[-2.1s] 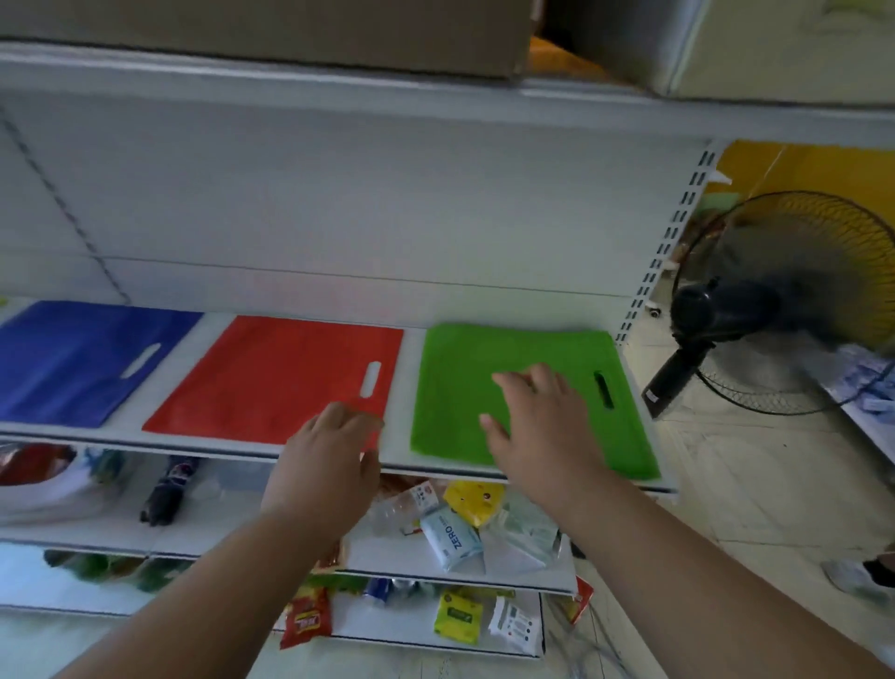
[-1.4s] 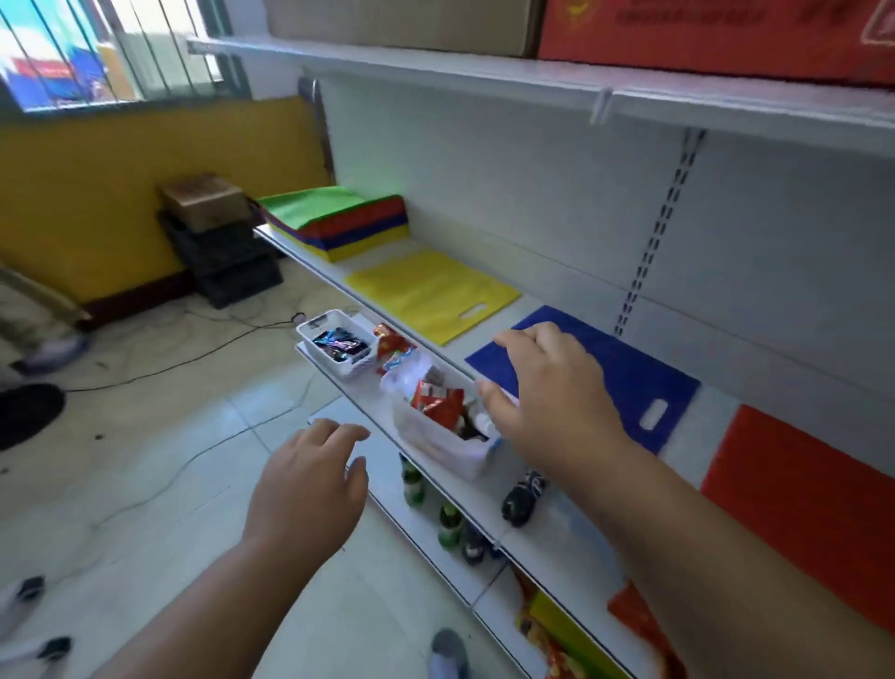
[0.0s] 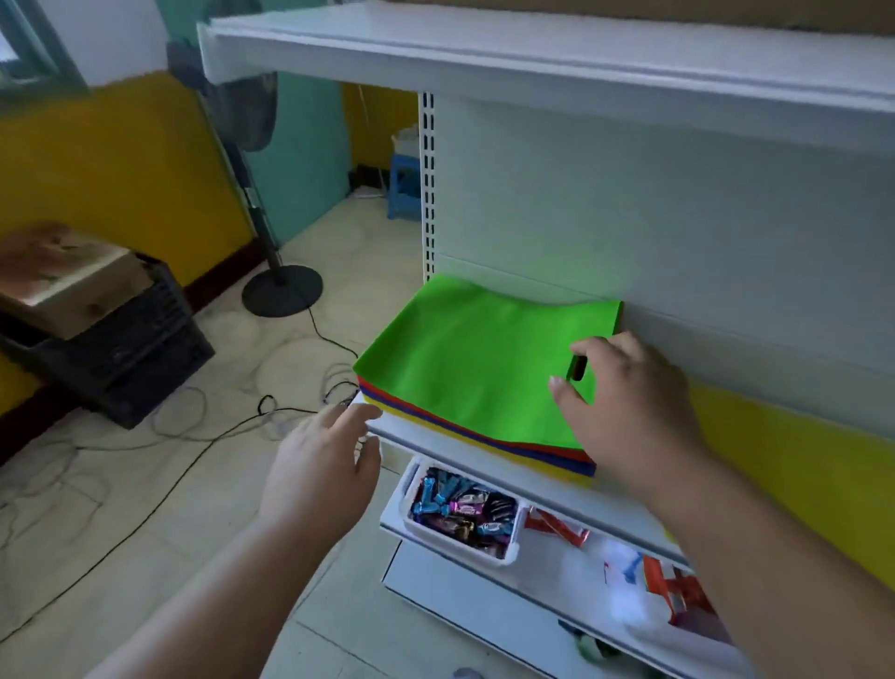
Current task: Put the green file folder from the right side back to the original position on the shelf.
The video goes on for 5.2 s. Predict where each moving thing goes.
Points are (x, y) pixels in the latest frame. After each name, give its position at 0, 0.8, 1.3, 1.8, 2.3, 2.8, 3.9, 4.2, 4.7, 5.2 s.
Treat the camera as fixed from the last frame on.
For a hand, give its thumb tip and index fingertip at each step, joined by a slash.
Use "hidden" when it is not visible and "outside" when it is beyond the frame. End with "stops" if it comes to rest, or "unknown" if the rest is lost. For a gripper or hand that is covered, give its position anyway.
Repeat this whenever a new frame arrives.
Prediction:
green fabric folders with cut-out handle: (482, 357) (470, 356) (451, 362) (448, 362) (610, 399) outside hidden hidden outside outside
left hand: (368, 440)/(377, 415) (349, 350)/(356, 348) (341, 329)/(352, 331) (339, 337)/(353, 339) (424, 386)/(459, 372) outside unknown
right hand: (553, 383)/(578, 358) (518, 401)/(563, 407) (511, 423)/(553, 409) (498, 408)/(519, 372) (731, 587)/(788, 535) unknown

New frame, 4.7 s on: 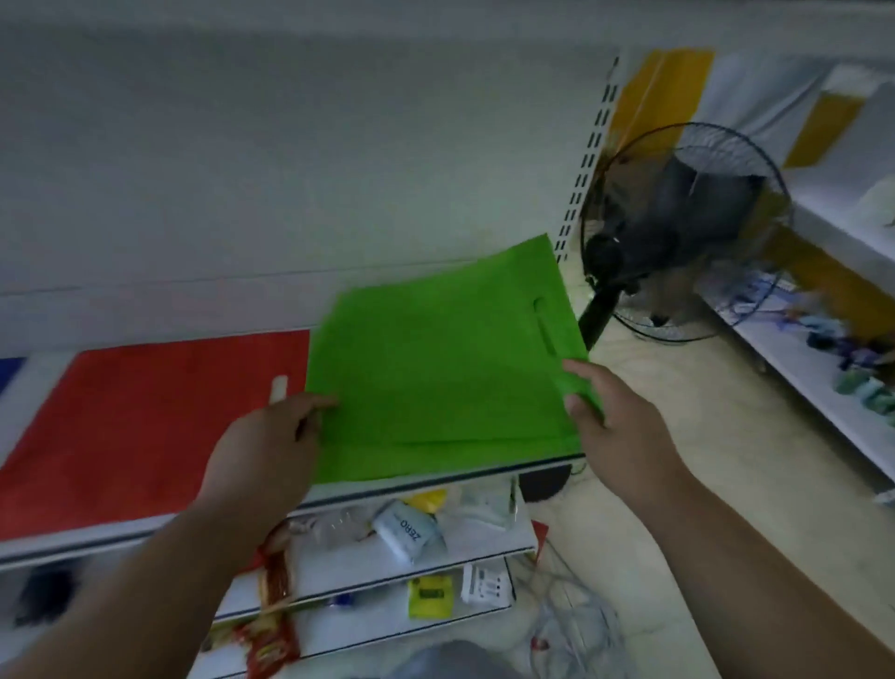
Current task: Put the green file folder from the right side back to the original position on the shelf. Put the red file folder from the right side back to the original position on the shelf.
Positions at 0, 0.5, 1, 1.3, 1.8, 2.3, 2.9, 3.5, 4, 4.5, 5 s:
green fabric folders with cut-out handle: (445, 375) (457, 379) (455, 383) (331, 366) stops
left hand: (308, 414)/(340, 397) (350, 425)/(369, 394) (343, 455)/(346, 425) (203, 534)/(198, 476) outside unknown
right hand: (567, 396)/(560, 359) (562, 396)/(565, 370) (529, 398)/(541, 375) (326, 424)/(346, 382) outside unknown

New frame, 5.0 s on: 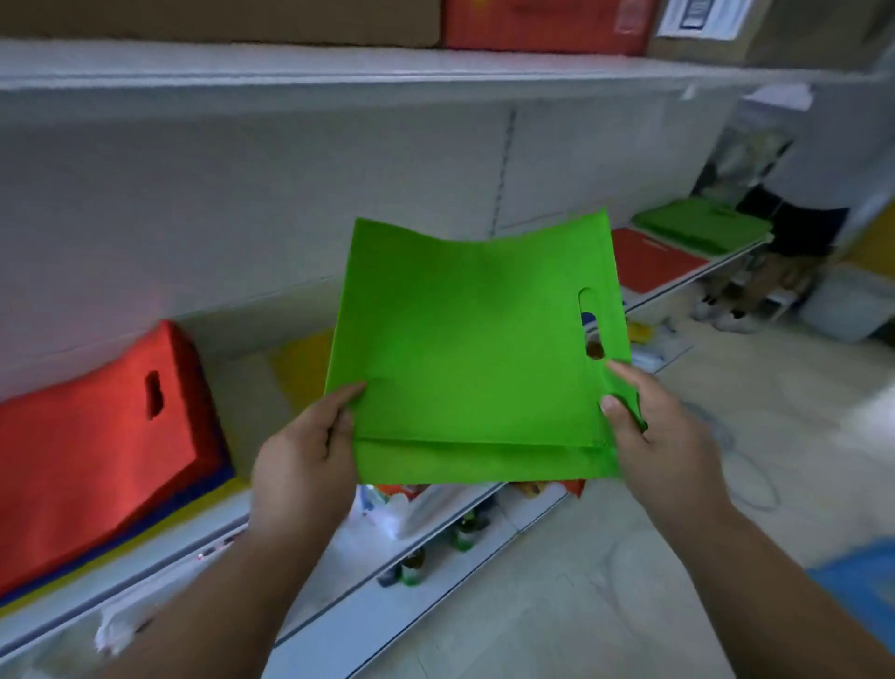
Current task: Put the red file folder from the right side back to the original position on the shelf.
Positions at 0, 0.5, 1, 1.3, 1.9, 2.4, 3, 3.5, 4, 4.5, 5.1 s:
green fabric folders with cut-out handle: (478, 353) (710, 291) (838, 263) (836, 239) (742, 208) (712, 229) stops
left hand: (348, 415)/(364, 383) (632, 298)/(641, 281) (769, 253)/(779, 239) (797, 235)/(801, 222) (742, 207)/(739, 200) (732, 231)/(718, 226) (736, 241)/(726, 239) (774, 285)/(756, 278) (809, 443)/(773, 460) outside outside
right hand: (607, 402)/(607, 363) (830, 329)/(834, 304) outside outside (813, 205)/(805, 196) (767, 212)/(756, 201) (766, 211)/(758, 206) (770, 225)/(749, 215) (767, 334)/(725, 316) (568, 501)/(502, 475) (207, 447)/(199, 400)

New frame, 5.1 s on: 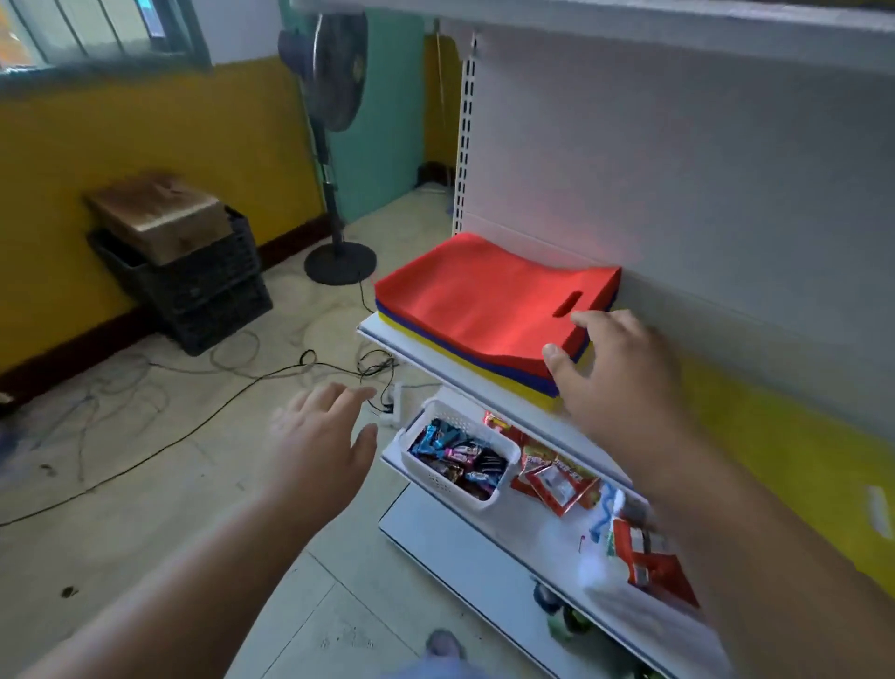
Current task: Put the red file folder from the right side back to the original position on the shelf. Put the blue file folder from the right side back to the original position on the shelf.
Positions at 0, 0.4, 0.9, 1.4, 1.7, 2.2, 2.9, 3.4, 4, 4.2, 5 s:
red fabric folders with cut-out handle: (492, 297) (492, 297) (477, 299) (460, 315) (517, 328) outside hidden outside outside outside outside
left hand: (370, 427)/(367, 398) (369, 323)/(374, 299) (368, 274)/(377, 277) (354, 281)/(361, 280) (386, 290)/(396, 285) (869, 585)/outside outside outside outside outside outside
right hand: (549, 346)/(573, 318) (513, 326)/(548, 327) (491, 323)/(518, 347) (471, 342)/(494, 310) (550, 393)/(583, 362) outside unknown

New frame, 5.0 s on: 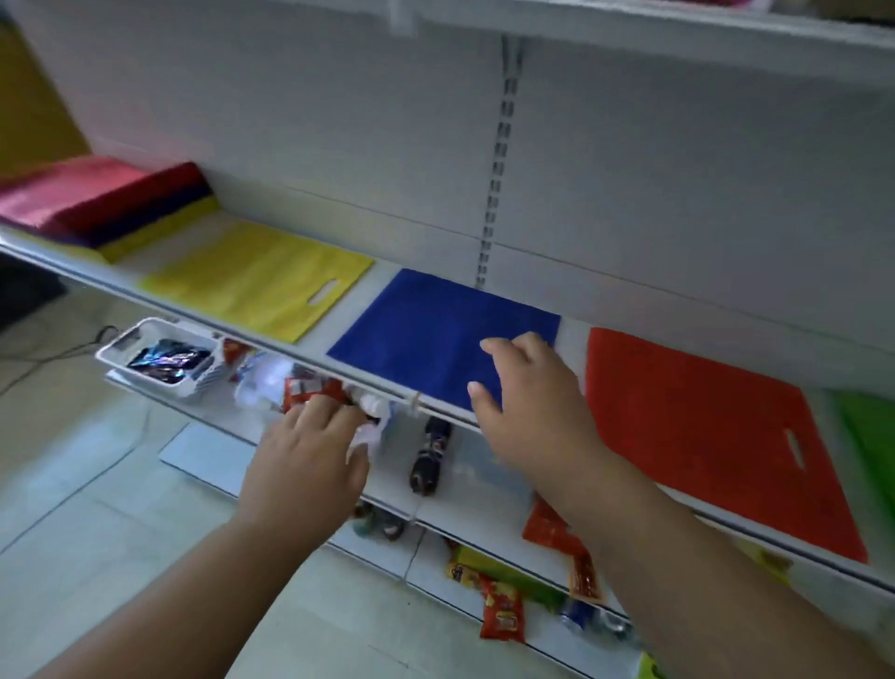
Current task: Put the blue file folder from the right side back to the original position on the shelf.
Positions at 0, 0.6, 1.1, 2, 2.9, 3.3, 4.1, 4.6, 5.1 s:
red fabric folders with cut-out handle: (84, 192) (84, 192) (84, 192) (84, 192) (1, 186) (12, 196) (510, 456) (677, 397) (725, 396)
left hand: (359, 447)/(358, 426) outside outside outside outside outside (398, 354)/(433, 339) (516, 365)/(535, 344) (585, 370)/(598, 356)
right hand: (471, 378)/(484, 334) outside/(4, 261) outside (30, 200)/(53, 210) outside/(12, 188) outside outside (812, 563)/(846, 525) (824, 494)/(839, 457)

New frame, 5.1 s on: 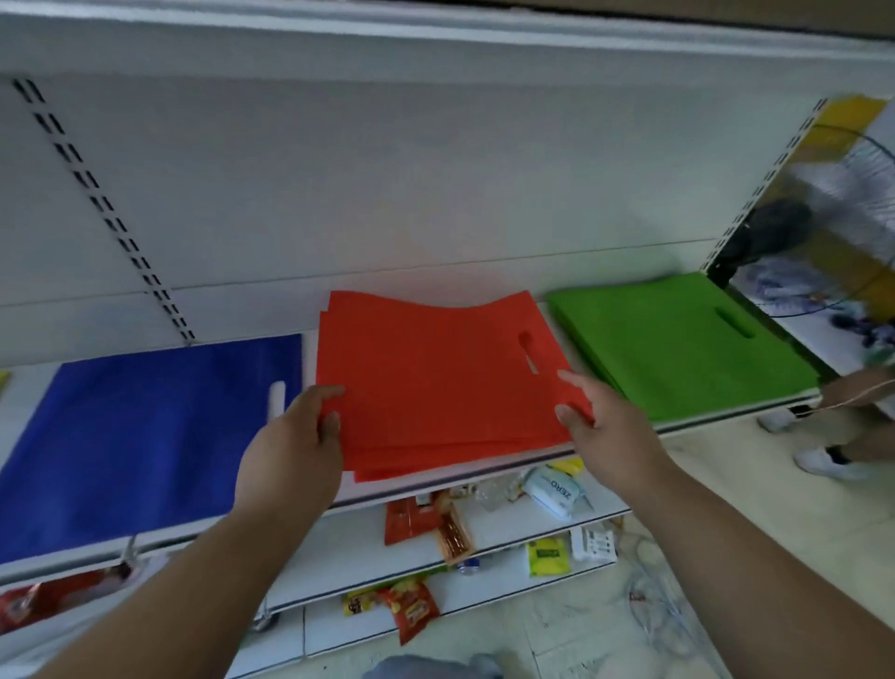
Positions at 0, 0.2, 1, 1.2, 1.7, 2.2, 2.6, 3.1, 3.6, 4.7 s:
red fabric folders with cut-out handle: (445, 381) (467, 386) (493, 419) stops
left hand: (325, 407)/(336, 381) (356, 435)/(365, 396) (380, 463)/(368, 436) (245, 559)/(235, 528) outside unknown
right hand: (556, 407)/(556, 367) (558, 400)/(558, 370) (465, 376)/(471, 352) (314, 431)/(321, 386) unknown

